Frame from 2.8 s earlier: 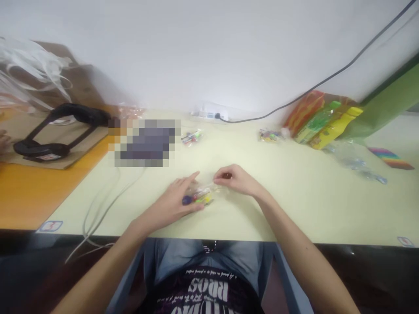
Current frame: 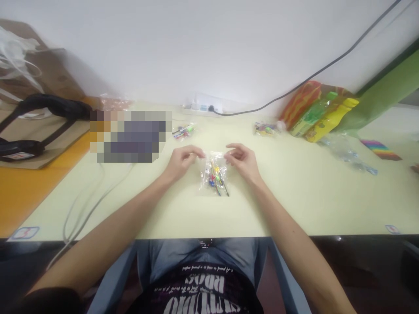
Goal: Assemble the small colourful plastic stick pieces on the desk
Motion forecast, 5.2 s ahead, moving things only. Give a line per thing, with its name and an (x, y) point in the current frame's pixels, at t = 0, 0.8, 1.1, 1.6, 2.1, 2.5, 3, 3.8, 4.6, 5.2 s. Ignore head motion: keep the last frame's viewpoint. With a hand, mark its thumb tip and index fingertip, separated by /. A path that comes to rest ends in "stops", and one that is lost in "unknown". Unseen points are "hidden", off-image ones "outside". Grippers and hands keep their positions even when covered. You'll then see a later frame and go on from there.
clear bag of colourful plastic pieces: (215, 174) (210, 182) (210, 183) (211, 184) (212, 181) (210, 179) (208, 151) (192, 136) stops
clear bag of colourful plastic pieces: (263, 129) (263, 129) (263, 129) (263, 129) (263, 129) (263, 129) (263, 129) (263, 129) (215, 167) (214, 165)
left hand: (198, 156)/(203, 160) (212, 162)/(211, 164) (213, 163)/(212, 164) (212, 164)/(212, 165) (208, 162)/(206, 161) (208, 160)/(203, 157) (190, 144)/(192, 140) (196, 145)/(195, 129) (218, 183)/(219, 151) (210, 183)/(210, 152)
right hand: (224, 156)/(226, 149) (214, 163)/(215, 162) (214, 165)/(216, 167) (212, 167)/(215, 171) (214, 165)/(217, 170) (216, 164)/(216, 167) (219, 142)/(220, 147) (265, 144)/(271, 132) (227, 179)/(225, 162) (234, 168)/(231, 168)

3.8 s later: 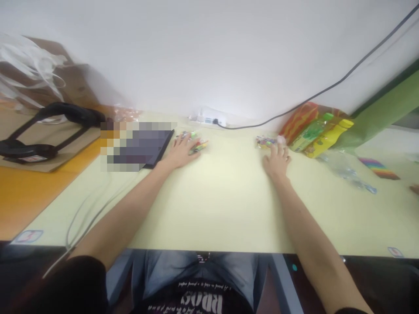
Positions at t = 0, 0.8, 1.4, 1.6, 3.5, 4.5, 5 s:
clear bag of colourful plastic pieces: (266, 143) (220, 180) (220, 178) (222, 184) hidden hidden hidden
left hand: (201, 155)/(201, 140) (222, 194)/(223, 163) (214, 193)/(215, 164) (210, 189)/(216, 172) (186, 179)/(205, 163) (208, 185)/(205, 163) (210, 176)/(212, 162)
right hand: (268, 157)/(273, 146) (230, 191)/(229, 174) (238, 180)/(234, 180) (251, 174)/(245, 177) (241, 184)/(238, 176) (221, 208)/(215, 188) (221, 212)/(212, 201)

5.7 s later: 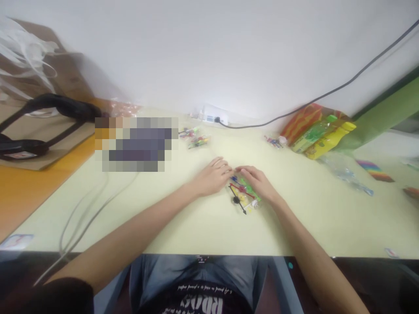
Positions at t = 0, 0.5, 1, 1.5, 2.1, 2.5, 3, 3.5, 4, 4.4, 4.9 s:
blue plastic arrow stick: (234, 179) (228, 186) (220, 176) (218, 173) (215, 181) (219, 171) (220, 172) (219, 171) (238, 169) (206, 194) (203, 200)
green plastic arrow spinner: (244, 182) (244, 187) (245, 191) (246, 197) stops
small blue spinner base: hidden hidden (217, 174) (215, 171) (217, 178) (217, 171) (218, 173) (218, 173) (203, 173) (196, 196) (198, 195)
left hand: (228, 177)/(235, 174) (221, 185)/(228, 184) (212, 174)/(219, 168) (210, 171)/(215, 170) (215, 171)/(219, 168) (220, 178)/(215, 171) (221, 178)/(218, 173) (220, 178)/(218, 174) (205, 177)/(205, 172) (196, 200)/(199, 196) (201, 206)/(204, 187)
right hand: (242, 172)/(236, 172) (237, 187)/(233, 184) (233, 193)/(230, 191) (235, 180)/(231, 183) (223, 177)/(219, 180) (222, 174)/(223, 168) (220, 179)/(219, 181) (222, 176)/(225, 184) (239, 175)/(241, 183) (207, 198)/(210, 205) (245, 188)/(248, 202)

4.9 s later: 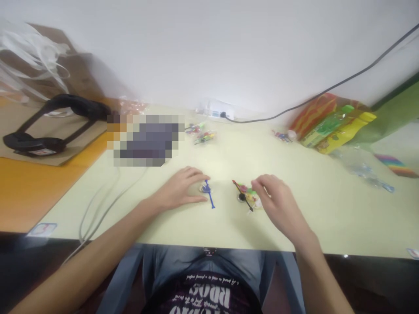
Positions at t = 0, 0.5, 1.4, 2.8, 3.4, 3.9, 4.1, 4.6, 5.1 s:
blue plastic arrow stick: (209, 194) (210, 196) (207, 192) (204, 188) (206, 185) stops
black plastic arrow stick: (244, 197) (244, 196) (240, 202) (243, 211) (236, 208) (238, 205) (233, 195) (229, 189) (222, 188)
small black spinner base: (242, 197) (241, 197) (239, 202) (242, 212) (237, 207) (233, 203) (231, 201) (226, 192) (216, 187)
left hand: (207, 200)/(210, 181) (211, 197)/(215, 193) (207, 193)/(211, 187) (206, 192)/(205, 188) (238, 226)/(239, 210) (237, 210)/(247, 200) (235, 210)/(239, 197) (226, 194)/(230, 193) (218, 189)/(218, 186)
right hand: (251, 182)/(254, 196) (249, 205)/(251, 213) (247, 207)/(237, 209) (248, 203)/(245, 206) (234, 204)/(239, 211) (238, 198)/(239, 203) (228, 208)/(232, 202) (229, 200)/(227, 212) (222, 195)/(221, 208)

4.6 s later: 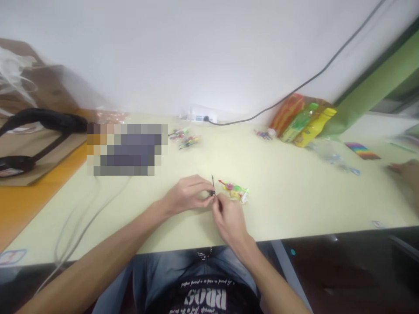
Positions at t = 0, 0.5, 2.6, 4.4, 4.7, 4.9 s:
black plastic arrow stick: (213, 189) (209, 189) (204, 195) stops
small black spinner base: (211, 193) (203, 189) (200, 191) stops
left hand: (211, 195)/(215, 193) (205, 191)/(205, 188) (202, 181)/(204, 183) stops

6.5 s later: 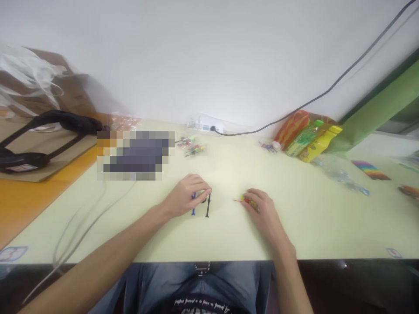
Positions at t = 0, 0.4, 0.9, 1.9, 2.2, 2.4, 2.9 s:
red plastic arrow spinner: (242, 201) (241, 200) (230, 191) (221, 185) (226, 187) (237, 193) (232, 200)
left hand: (209, 191)/(209, 196) (209, 192)/(210, 196) (210, 186)/(215, 180) (223, 191)/(222, 185) (225, 197)/(225, 188) (188, 160)/(191, 156) (175, 192)/(177, 188)
right hand: (243, 202)/(242, 200) (236, 201)/(237, 204) (232, 181)/(230, 186) (224, 196)/(224, 188) (229, 197)/(224, 199) (235, 202)/(230, 203) (233, 208)/(229, 214)

